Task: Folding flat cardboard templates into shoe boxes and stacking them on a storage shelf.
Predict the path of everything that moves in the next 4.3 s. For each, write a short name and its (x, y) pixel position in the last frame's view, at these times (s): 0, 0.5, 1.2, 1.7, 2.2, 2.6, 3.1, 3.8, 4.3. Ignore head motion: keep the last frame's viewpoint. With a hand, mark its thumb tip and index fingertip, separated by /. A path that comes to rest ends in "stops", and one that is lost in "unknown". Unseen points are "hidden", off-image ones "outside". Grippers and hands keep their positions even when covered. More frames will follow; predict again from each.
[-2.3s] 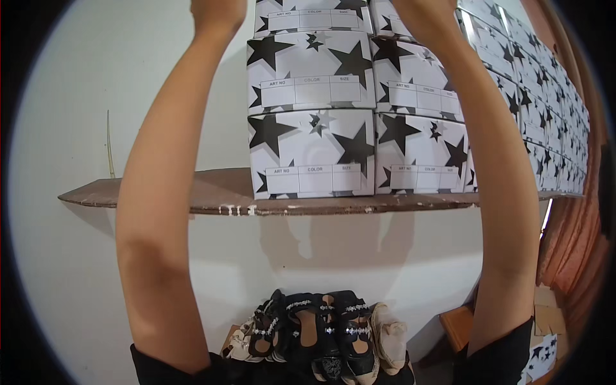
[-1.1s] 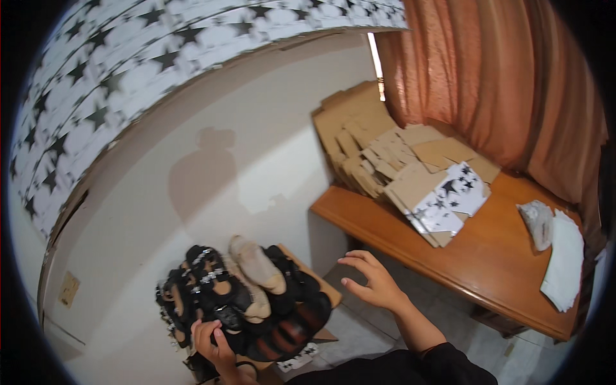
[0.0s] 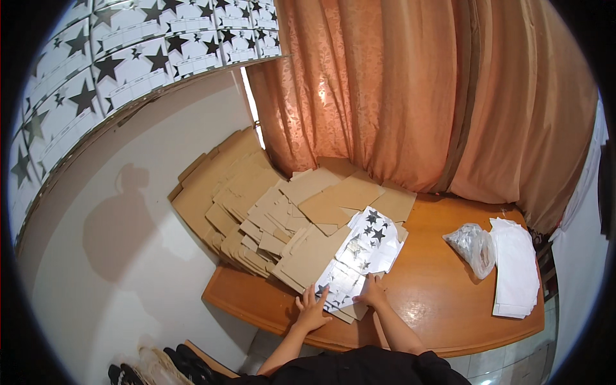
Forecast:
star-patterned cardboard shoe box: (352, 258) (363, 256) (419, 245) (473, 282) (478, 280) (479, 275) (485, 280) (465, 294) (483, 288)
left hand: (331, 318)/(328, 288) (344, 329)/(355, 300) (349, 275)/(347, 273) (404, 306)/(406, 305) (400, 285)/(402, 278) (388, 280)/(391, 269) (395, 300)/(390, 281) (386, 301)/(416, 304) (440, 279)/(434, 275)
right hand: (355, 299)/(370, 274) (366, 289)/(371, 292) (450, 269)/(445, 266) (495, 267)/(479, 264) (508, 267)/(496, 261) (511, 271)/(505, 263) (516, 268)/(510, 261) (493, 274)/(502, 266) (490, 288)/(501, 263)

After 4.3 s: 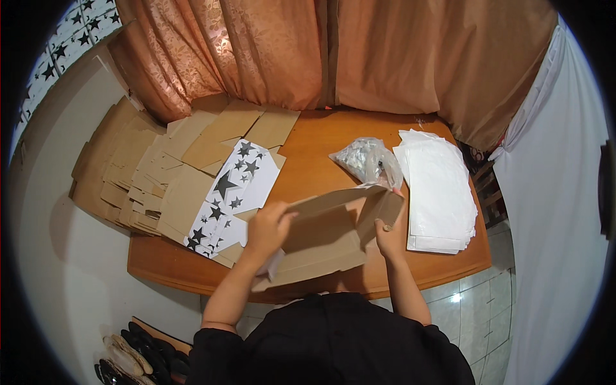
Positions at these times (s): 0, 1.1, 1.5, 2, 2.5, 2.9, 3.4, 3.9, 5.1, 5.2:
star-patterned cardboard shoe box: (325, 234) (320, 257) (335, 256) (320, 242) (328, 246) (320, 229) (321, 228) (317, 224) stops
left hand: (294, 214)/(287, 209) (272, 214)/(287, 210) (279, 214)/(293, 210) (272, 209)/(285, 204) (250, 227)/(251, 202) (267, 220)/(274, 208) (268, 259)/(258, 222) (271, 238)/(253, 219) (293, 241)/(287, 218) (293, 240)/(287, 219)
right hand: (385, 221)/(396, 188) (374, 235)/(363, 233) (385, 215)/(368, 218) (365, 217)/(359, 223) (376, 222)/(376, 221) (381, 198)/(382, 193) (390, 213)/(389, 193) (375, 209)/(372, 192) (373, 211)/(368, 188) (373, 214)/(367, 189)

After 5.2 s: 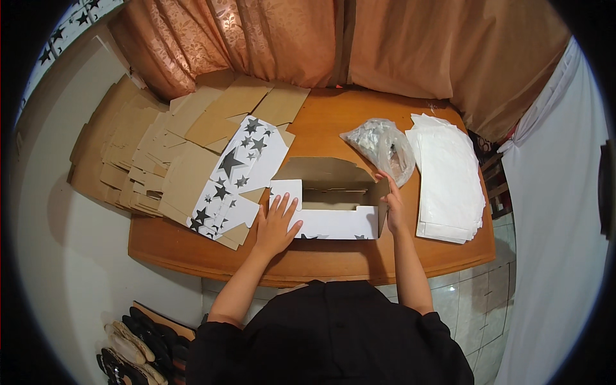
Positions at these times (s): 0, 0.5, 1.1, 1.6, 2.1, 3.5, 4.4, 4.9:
star-patterned cardboard shoe box: (326, 202) (326, 209) (321, 199) (320, 203) (321, 205) (320, 209) (322, 231) (324, 228)
left hand: (301, 223)/(295, 200) (301, 218)/(298, 205) (316, 178)/(311, 154) (321, 217)/(320, 198) (286, 168)/(289, 156) (269, 179)/(258, 173) (274, 260)/(266, 244) (327, 263)/(332, 234)
right hand: (385, 198)/(379, 172) (380, 199)/(377, 176) (357, 204)/(369, 183) (354, 208)/(371, 184) (363, 191)/(366, 175) (369, 188)/(379, 177) (376, 244)/(379, 237) (344, 259)/(342, 244)

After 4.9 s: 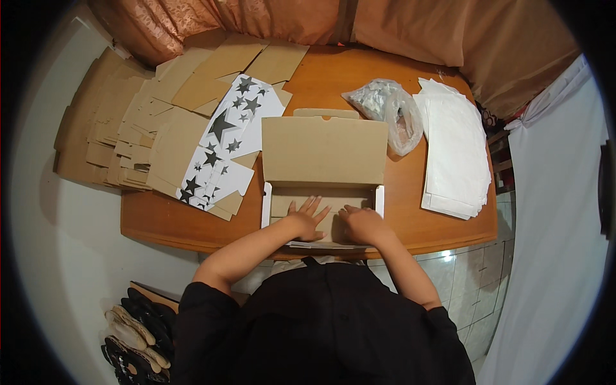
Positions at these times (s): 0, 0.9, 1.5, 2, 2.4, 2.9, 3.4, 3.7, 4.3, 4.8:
star-patterned cardboard shoe box: (323, 195) (319, 188) (335, 176) (343, 172) stops
white tissue paper sheet: hidden hidden hidden (462, 154) (464, 153) (487, 166) (411, 141) (358, 158) (347, 174) (343, 176)
left hand: (326, 233)/(331, 201) (324, 226)/(327, 204) (285, 195)/(277, 163) (363, 167)/(349, 145) (429, 193)/(428, 174) (444, 175)/(456, 172) (325, 107)/(320, 99) (285, 78)/(283, 75) (312, 117)/(300, 116) (356, 195)/(370, 185)
right hand: (345, 229)/(342, 213) (324, 222)/(323, 199) (387, 215)/(390, 209) (424, 200)/(425, 191) (439, 197)/(440, 187) (482, 195)/(499, 182) (438, 206)/(431, 206) (400, 200)/(396, 203) (381, 198)/(389, 203) (387, 200)/(395, 197)

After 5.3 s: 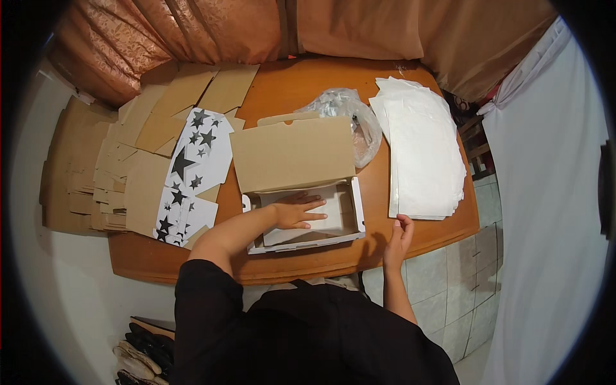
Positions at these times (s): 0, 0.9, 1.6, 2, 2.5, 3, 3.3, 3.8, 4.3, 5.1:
small silica gel packet: hidden hidden hidden hidden hidden hidden hidden hidden (360, 155) (294, 224)
left hand: (312, 226)/(326, 215) (287, 227)/(297, 221) (295, 240)/(292, 239) (291, 218)/(291, 206) (276, 201)/(282, 197) (285, 229)/(285, 222) (302, 216)/(303, 206) (340, 188)/(338, 181) (295, 201)/(293, 193) (275, 256)/(272, 242)
right hand: (396, 222)/(397, 215) (380, 187)/(375, 182) (317, 227)/(318, 211) (319, 213)/(321, 205) (324, 200)/(317, 186) (341, 214)/(327, 205) (372, 149)/(369, 141) (346, 133)/(348, 129) (366, 157)/(366, 158) (349, 142)/(367, 130)

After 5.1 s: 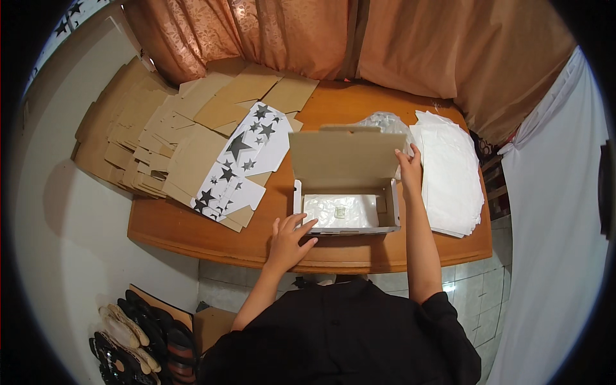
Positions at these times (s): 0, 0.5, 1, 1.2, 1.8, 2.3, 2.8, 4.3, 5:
star-patterned cardboard shoe box: (346, 193) (346, 204) (344, 200) (347, 195) (347, 194) (346, 192) (347, 190) (335, 199) (272, 288)
left hand: (315, 239)/(316, 226) (342, 248)/(346, 234) (329, 251)/(336, 242) (325, 242)/(329, 231) (323, 216)/(307, 187) (319, 218)/(313, 196) (320, 213)/(314, 196) (320, 239)/(309, 228) (321, 337)/(279, 329)
right hand: (396, 151)/(409, 145) (379, 217)/(404, 197) (368, 229)/(380, 217) (369, 228)/(380, 218) (372, 226)/(381, 218) (376, 226)/(379, 217) (349, 224)/(347, 215) (384, 185)/(383, 186) (353, 311)/(321, 271)

